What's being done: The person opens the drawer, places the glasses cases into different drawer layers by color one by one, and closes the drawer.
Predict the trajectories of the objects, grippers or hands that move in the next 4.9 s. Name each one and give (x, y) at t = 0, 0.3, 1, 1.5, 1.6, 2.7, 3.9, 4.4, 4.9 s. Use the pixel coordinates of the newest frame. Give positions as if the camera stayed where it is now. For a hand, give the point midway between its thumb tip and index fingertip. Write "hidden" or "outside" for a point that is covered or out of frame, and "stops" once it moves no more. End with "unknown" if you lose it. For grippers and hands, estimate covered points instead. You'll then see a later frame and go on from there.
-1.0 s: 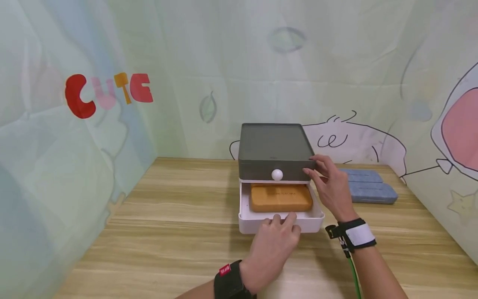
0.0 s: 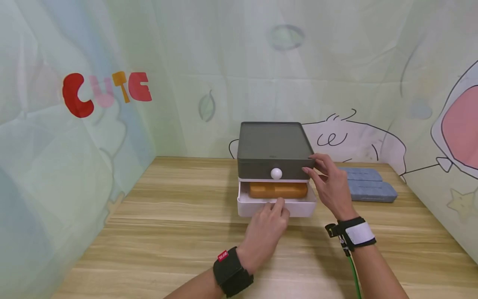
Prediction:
white drawer: (276, 203) (275, 201) (274, 195) (274, 190) stops
left hand: (270, 214) (270, 210) (268, 205) (265, 200) (265, 199) (265, 206) (266, 211) (265, 213) (267, 216)

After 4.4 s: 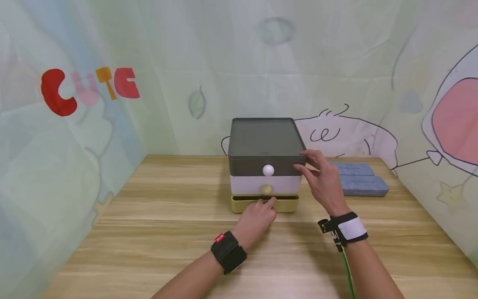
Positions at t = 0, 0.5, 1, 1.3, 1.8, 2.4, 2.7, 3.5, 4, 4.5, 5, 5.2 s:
yellow drawer: (264, 203) (265, 206) (266, 208) (265, 208) (265, 211) (265, 215) (265, 216) (267, 220) (267, 222) (267, 226) stops
left hand: (258, 211) (260, 214) (261, 217) (261, 219) (262, 224) (263, 230) (264, 234) (267, 245) (268, 250) (269, 259) (271, 264) (272, 265)
right hand: (289, 160) (289, 159) (290, 158) (291, 158) (303, 163) (325, 175) (334, 180) (349, 186) stops

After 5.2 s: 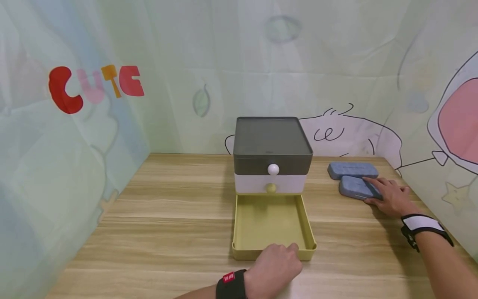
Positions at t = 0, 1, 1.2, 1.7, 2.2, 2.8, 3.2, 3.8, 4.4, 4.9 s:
blue glasses case: (364, 189) (346, 188) (340, 192) (325, 201) (303, 207) (281, 211) (274, 212) stops
right hand: (353, 188) (335, 190) (329, 193) (315, 202) (293, 209) (271, 213) (264, 214) stops

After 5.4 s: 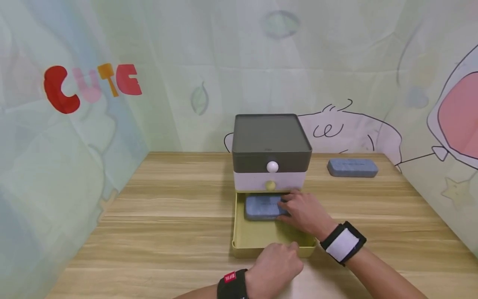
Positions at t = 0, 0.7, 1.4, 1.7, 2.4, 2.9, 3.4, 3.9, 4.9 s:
blue glasses case: (353, 167) (353, 167) (353, 167) (353, 167) (353, 167) (352, 168) (350, 168) (348, 170) (343, 173)
right hand: (270, 211) (272, 208) (275, 202) (295, 188) (326, 168) (336, 169) (339, 169) (340, 170) (336, 174)

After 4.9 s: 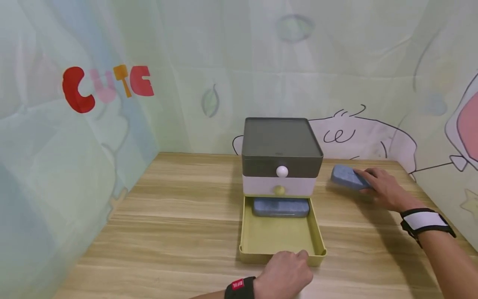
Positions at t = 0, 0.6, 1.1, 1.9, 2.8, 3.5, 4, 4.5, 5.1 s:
blue glasses case: (355, 179) (352, 192) (352, 204) (312, 216) (283, 221) (284, 224) stops
right hand: (347, 181) (342, 192) (340, 203) (299, 216) (269, 224) (271, 228) (272, 230) (271, 222) (298, 157)

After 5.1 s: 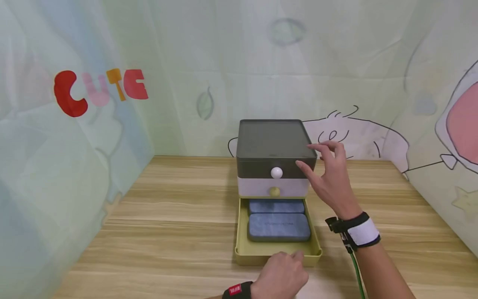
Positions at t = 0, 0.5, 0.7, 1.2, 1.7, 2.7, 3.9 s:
yellow drawer: (277, 238) (277, 238) (277, 238) (278, 238) (278, 236) (276, 223) hidden
left hand: (284, 275) (285, 274) (284, 274) (283, 268) (280, 259) (273, 239) unknown

